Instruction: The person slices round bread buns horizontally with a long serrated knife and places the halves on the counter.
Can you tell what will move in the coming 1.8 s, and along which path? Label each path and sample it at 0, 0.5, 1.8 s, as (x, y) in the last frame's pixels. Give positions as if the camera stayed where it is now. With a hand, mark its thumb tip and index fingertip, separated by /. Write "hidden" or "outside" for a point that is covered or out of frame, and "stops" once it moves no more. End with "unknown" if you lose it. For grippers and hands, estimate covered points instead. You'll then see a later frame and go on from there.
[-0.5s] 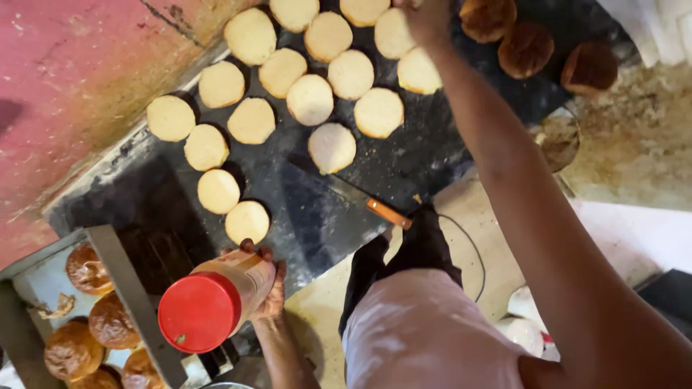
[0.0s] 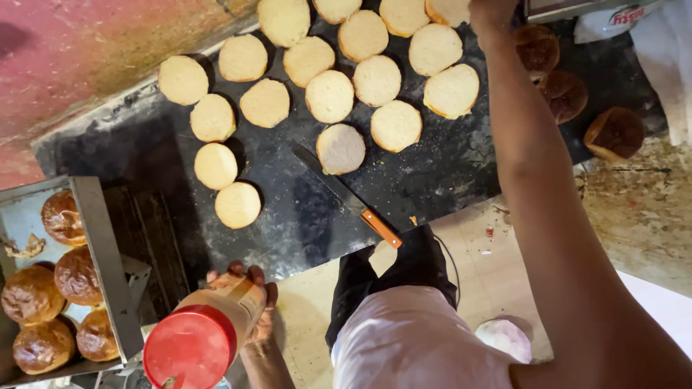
plastic jar with red lid: (208, 332) (185, 373) (248, 345)
left hand: (206, 309)/(214, 277) (181, 341)/(188, 312) (248, 276)/(265, 235)

